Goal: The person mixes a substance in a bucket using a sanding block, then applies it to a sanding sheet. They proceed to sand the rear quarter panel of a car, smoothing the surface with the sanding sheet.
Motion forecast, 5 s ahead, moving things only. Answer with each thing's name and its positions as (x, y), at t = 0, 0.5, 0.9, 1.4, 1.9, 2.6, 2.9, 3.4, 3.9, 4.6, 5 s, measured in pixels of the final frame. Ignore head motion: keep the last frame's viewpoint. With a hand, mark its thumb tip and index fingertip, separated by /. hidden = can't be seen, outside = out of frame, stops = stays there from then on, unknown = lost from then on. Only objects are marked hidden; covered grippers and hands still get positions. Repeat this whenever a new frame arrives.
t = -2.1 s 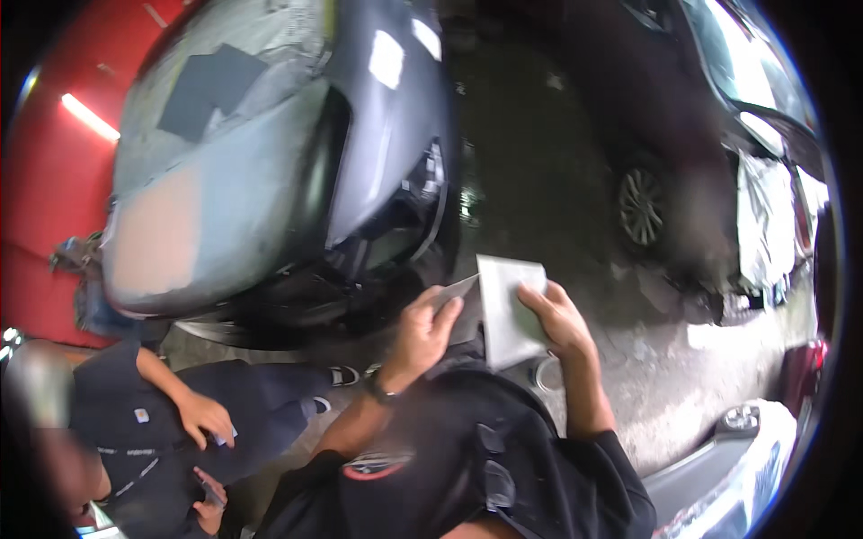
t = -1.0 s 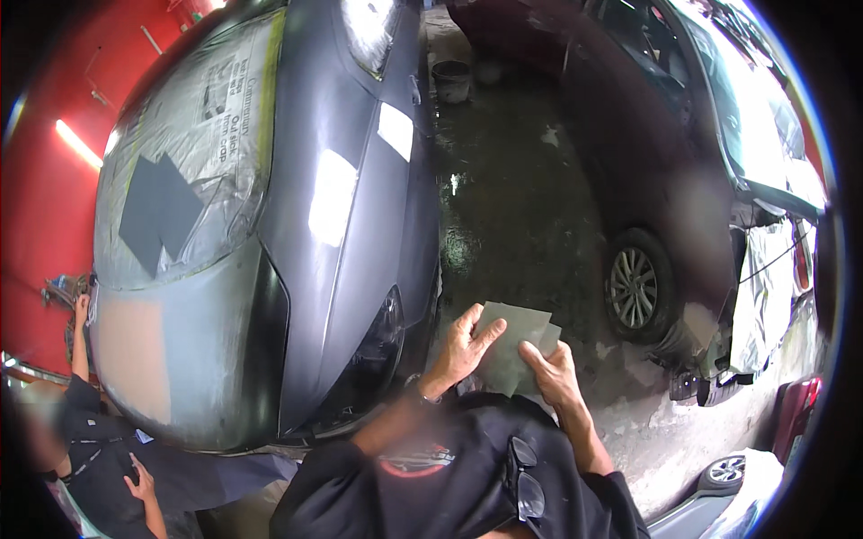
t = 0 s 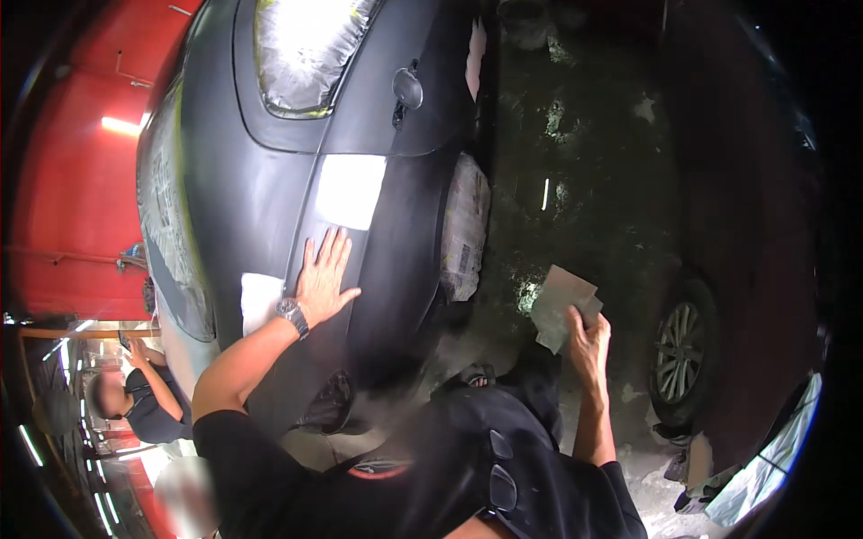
smaller metal putty spreader: (561, 302) (577, 281) (560, 302) (468, 369) (404, 412) (517, 330) (577, 297) (525, 315) (599, 355) (615, 390) (572, 439)
larger metal putty spreader: (583, 318) (603, 286) (586, 306) (492, 375) (434, 415) (599, 288) (587, 231) (595, 316) (572, 249) (568, 247) (536, 278)
left hand: (358, 289)/(346, 239) (384, 185)/(368, 141) (359, 249)/(324, 213) (454, 410)/(452, 398) (409, 420)/(430, 404) (501, 337)/(502, 322) (574, 315)/(566, 312) (530, 340)/(526, 333) (579, 362)/(596, 366) (611, 407)/(610, 394) (575, 461)/(563, 445)
right hand: (571, 311)/(570, 308) (588, 287)/(589, 286) (570, 304)/(571, 301) (478, 367)/(485, 362) (417, 414)/(429, 401) (603, 260)/(584, 271) (599, 216)/(586, 218) (592, 261)/(582, 266) (598, 274)/(593, 269) (577, 233)/(566, 228) (536, 257)/(525, 258)

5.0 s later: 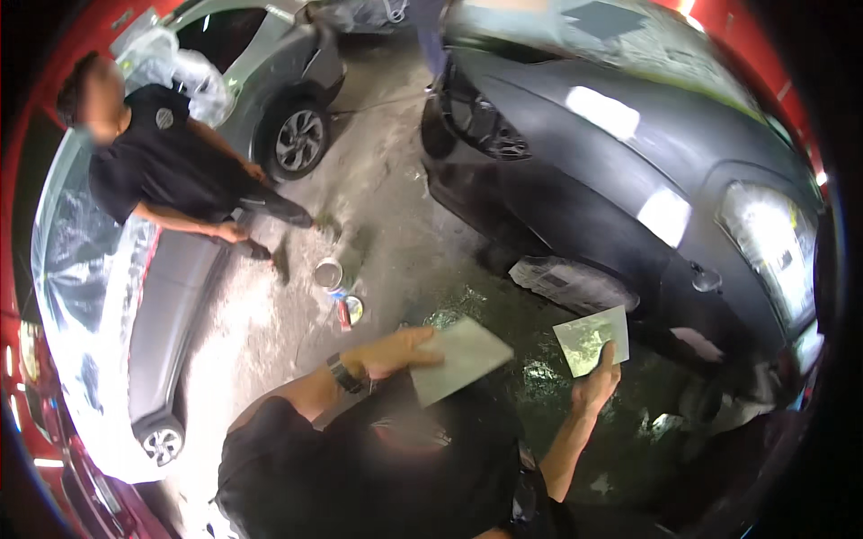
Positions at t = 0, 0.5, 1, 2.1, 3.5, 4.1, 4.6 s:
smaller metal putty spreader: (461, 358) (364, 265) (343, 244) (292, 298) (202, 298) (223, 221) (217, 189)
larger metal putty spreader: (591, 340) (484, 250) (382, 217) (297, 285) (213, 302) (236, 208) (232, 172)
left hand: (438, 361)/(449, 349) (349, 267)/(359, 259) (330, 243)/(345, 245) (281, 294)/(292, 297) (194, 305)/(205, 312) (218, 226)/(226, 232) (213, 192)/(221, 195)
right hand: (613, 342)/(603, 334) (513, 253)/(500, 247) (391, 234)/(389, 235) (410, 46)/(275, 68) (391, 315)/(396, 332) (367, 242)/(372, 255) (309, 259)/(311, 265)

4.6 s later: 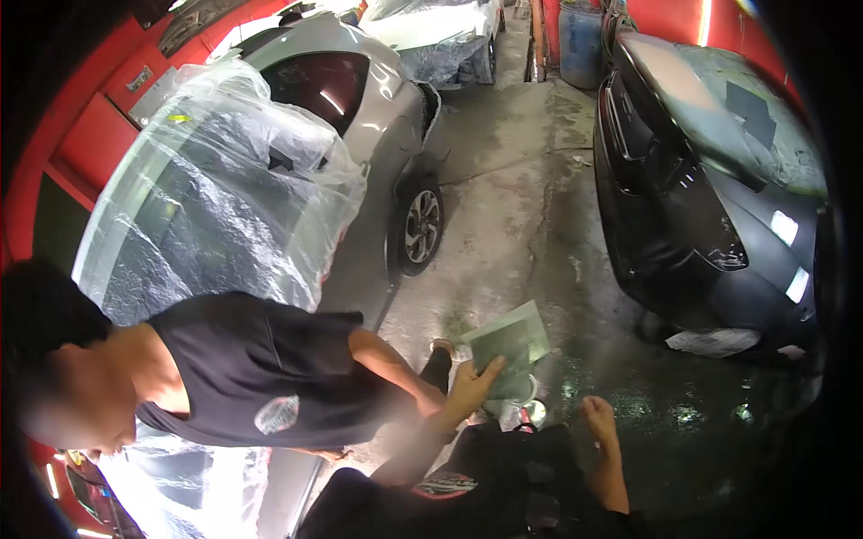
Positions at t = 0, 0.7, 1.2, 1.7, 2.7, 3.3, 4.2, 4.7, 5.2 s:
smaller metal putty spreader: (500, 358) (531, 363) (567, 363) (546, 350) hidden (483, 353) (522, 360) stops
larger metal putty spreader: (526, 331) (558, 341) (596, 363) (578, 429) (505, 455) (531, 406) (509, 398) (508, 397) (516, 394)
left hand: (505, 368)/(503, 364) (537, 365)/(538, 364) (564, 367)/(565, 364) (539, 342)/(538, 346) (424, 381)/(418, 385) (488, 345)/(486, 352) (524, 350)/(525, 358) (517, 354)/(516, 366) (519, 349)/(521, 355)
right hand: (584, 401)/(579, 405) (574, 443)/(568, 445) (582, 398)/(572, 386) (573, 442)/(574, 431) (501, 459)/(510, 463) (530, 411)/(539, 406) (518, 390)/(522, 390) (515, 392)/(520, 387) (518, 395)/(527, 391)

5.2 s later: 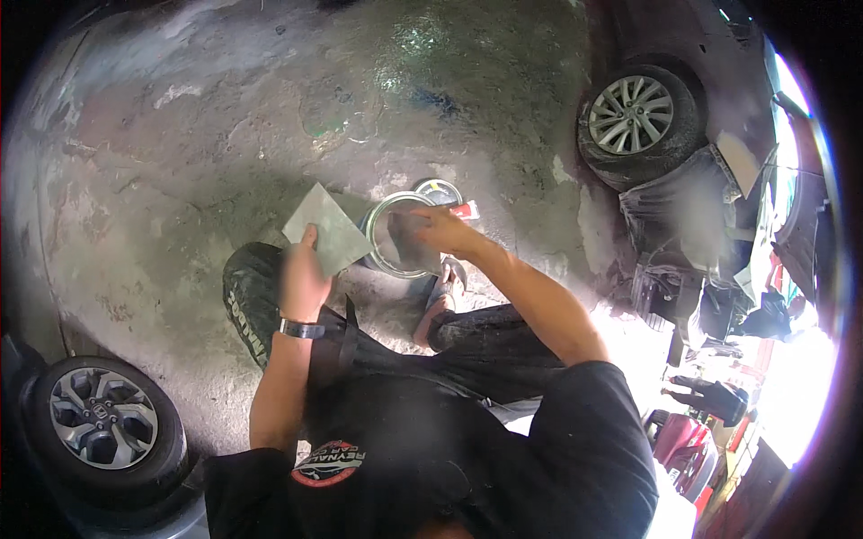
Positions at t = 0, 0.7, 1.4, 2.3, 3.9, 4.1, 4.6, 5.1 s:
smaller metal putty spreader: (326, 232) (399, 194) (410, 184) (394, 189) (303, 216) (306, 211) (338, 196) (428, 176)
larger metal putty spreader: (411, 239) (520, 232) (461, 226) (464, 220) (397, 240) (400, 239) (458, 236) (520, 226)
left hand: (309, 226)/(323, 221) (381, 174)/(389, 196) (393, 176)/(426, 183) (364, 180)/(389, 175) (268, 216)/(296, 199) (273, 211)/(297, 195) (320, 193)/(335, 191) (400, 153)/(425, 159)
right hand: (417, 235)/(405, 213) (539, 239)/(531, 204) (471, 291)/(471, 231) (484, 258)/(477, 221) (399, 226)/(391, 217) (397, 222)/(394, 214) (467, 229)/(457, 208) (540, 270)/(545, 244)

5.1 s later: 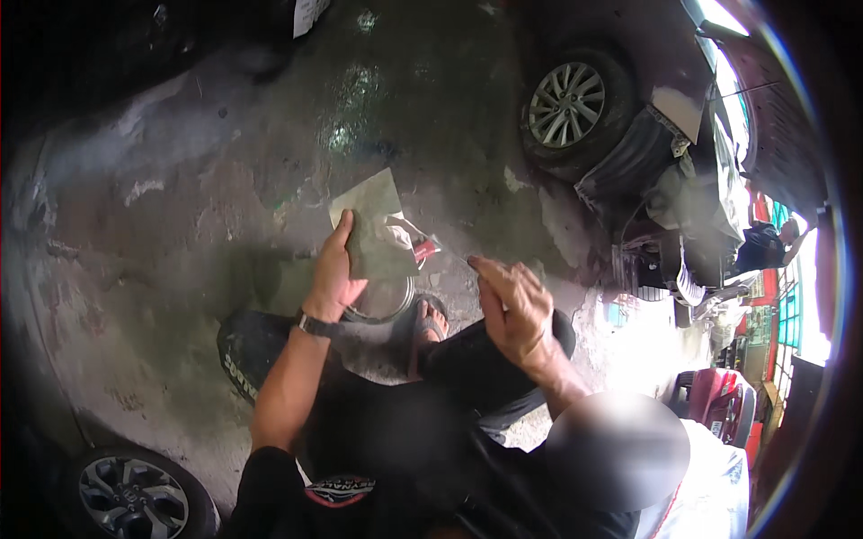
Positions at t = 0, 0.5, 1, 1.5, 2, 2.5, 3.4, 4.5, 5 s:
smaller metal putty spreader: (374, 226) (369, 226) (378, 259) (361, 219) (351, 214) (356, 230) (365, 228) (244, 248) (257, 250)
larger metal putty spreader: (456, 252) (425, 253) (431, 227) (420, 249) (441, 249) (429, 215) (472, 223) (250, 208) (264, 206)
red hardener tube: (426, 249) (426, 249) (426, 249) (426, 249) (426, 249) (426, 249) (426, 249) (407, 258) (424, 210)
left hand: (342, 212)/(368, 212) (338, 221)/(372, 210) (351, 230)/(377, 241) (340, 219)/(342, 268) (297, 205)/(344, 188) (318, 224)/(354, 210) (334, 227)/(352, 215) (222, 243)/(239, 234) (232, 247)/(247, 235)
right hand: (487, 286)/(480, 262) (450, 298)/(430, 250) (457, 248)/(442, 225) (423, 300)/(398, 269) (438, 301)/(431, 257) (438, 259)/(405, 231) (475, 241)/(466, 216) (403, 264)/(397, 254) (422, 215)/(420, 217)

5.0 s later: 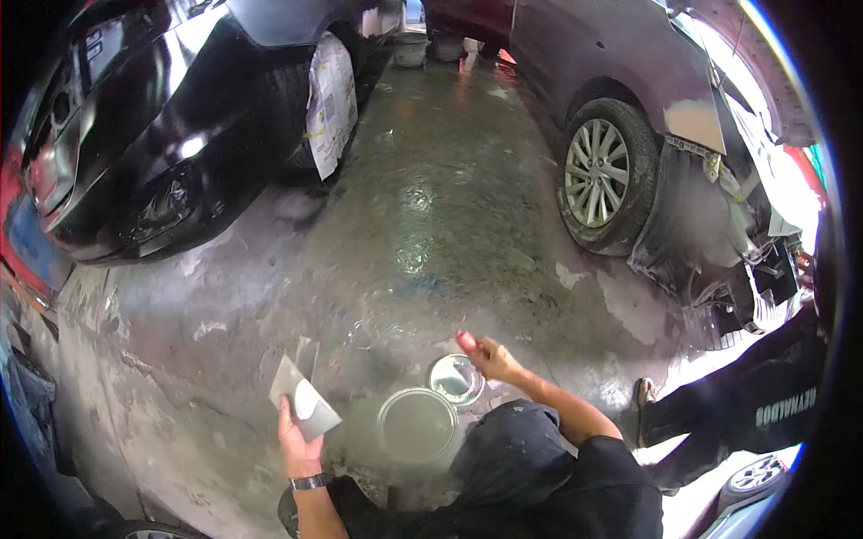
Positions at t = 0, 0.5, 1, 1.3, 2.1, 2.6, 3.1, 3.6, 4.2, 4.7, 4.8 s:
smaller metal putty spreader: (303, 399) (315, 410) (330, 429) (338, 429) (342, 433) (347, 432) (353, 432) (353, 430) (326, 425) (320, 412) (313, 419)
larger metal putty spreader: (306, 360) (304, 359) (313, 376) (319, 375) (322, 380) (326, 378) (331, 376) (333, 374) (302, 367) stops
red hardener tube: (468, 344) (390, 342) (376, 395) (379, 398) (381, 401) (383, 403) (382, 406) (382, 408) (399, 359) (482, 392) (466, 392)
left hand: (279, 397)/(293, 385) (288, 409)/(307, 396) (297, 418)/(321, 407) (303, 421)/(328, 410) (308, 423)/(333, 413) (311, 424)/(332, 416) (315, 425)/(335, 417) (317, 422)/(336, 433) (297, 427)/(315, 417) (287, 420)/(302, 404) (282, 421)/(296, 405)
right hand: (468, 348)/(469, 348) (381, 345)/(382, 337) (372, 407)/(363, 395) (376, 408)/(369, 398) (373, 411)/(376, 404) (379, 411)/(381, 405) (381, 413)/(386, 407) (374, 419)/(392, 406) (393, 364)/(399, 362) (462, 390)/(472, 394) (456, 395)/(457, 392)

